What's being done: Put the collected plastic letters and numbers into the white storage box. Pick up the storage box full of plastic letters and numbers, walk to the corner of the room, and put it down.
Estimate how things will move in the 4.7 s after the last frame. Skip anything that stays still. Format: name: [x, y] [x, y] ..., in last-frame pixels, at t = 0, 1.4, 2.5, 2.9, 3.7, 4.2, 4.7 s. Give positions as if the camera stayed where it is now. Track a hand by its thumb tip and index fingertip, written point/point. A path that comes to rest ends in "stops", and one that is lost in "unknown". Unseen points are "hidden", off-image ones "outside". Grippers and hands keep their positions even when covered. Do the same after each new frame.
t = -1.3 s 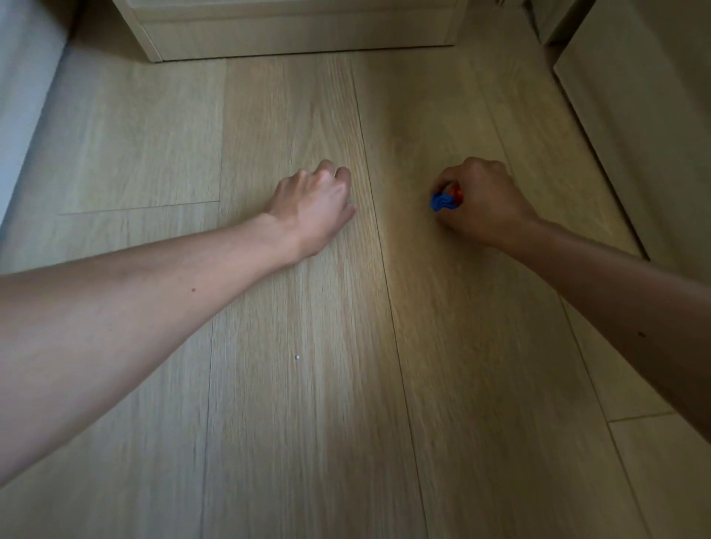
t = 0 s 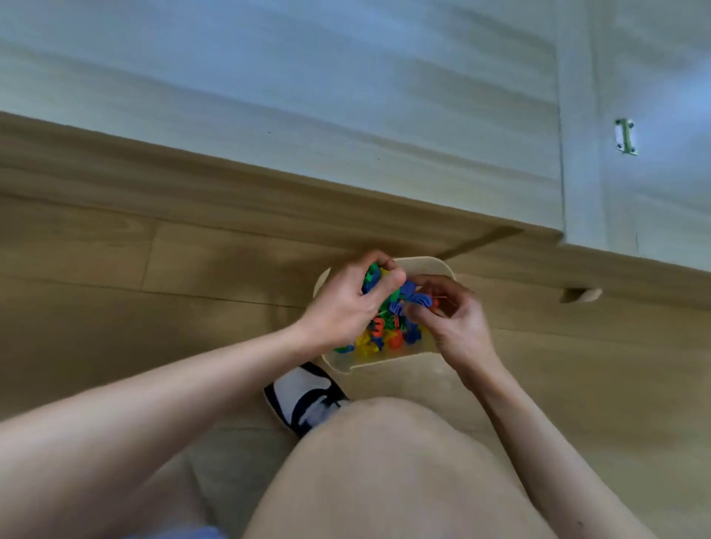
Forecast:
white storage box of plastic letters and numbers: [384, 317] [360, 305] hidden hidden hidden hidden hidden
left hand: [402, 269]/[397, 279] [300, 298]/[282, 288] unknown
right hand: [408, 309]/[411, 285] [427, 304]/[437, 279] unknown

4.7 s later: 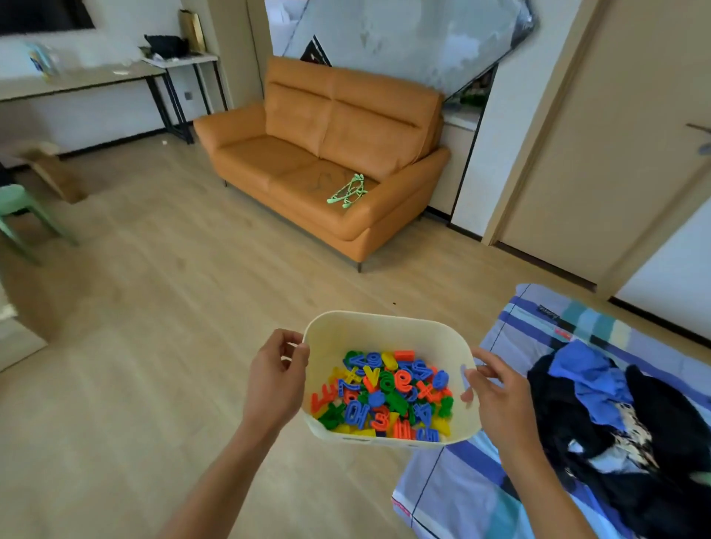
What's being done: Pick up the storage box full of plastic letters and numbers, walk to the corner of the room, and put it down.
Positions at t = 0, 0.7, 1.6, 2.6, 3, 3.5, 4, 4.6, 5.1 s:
white storage box of plastic letters and numbers: [391, 378] [373, 218] [477, 167] [635, 164] [702, 179] outside outside [658, 309] [649, 315]
left hand: [303, 342]/[308, 347] [328, 197]/[331, 197] [462, 147]/[462, 148] [629, 147]/[630, 147] [693, 161]/[694, 161] outside [702, 252]/[700, 252] [638, 299]/[632, 301] [629, 305]/[625, 304]
right hand: [467, 370]/[464, 349] [420, 224]/[422, 213] [508, 182]/[514, 176] [659, 183]/[668, 178] outside outside outside [684, 319]/[684, 318] [671, 323]/[671, 324]

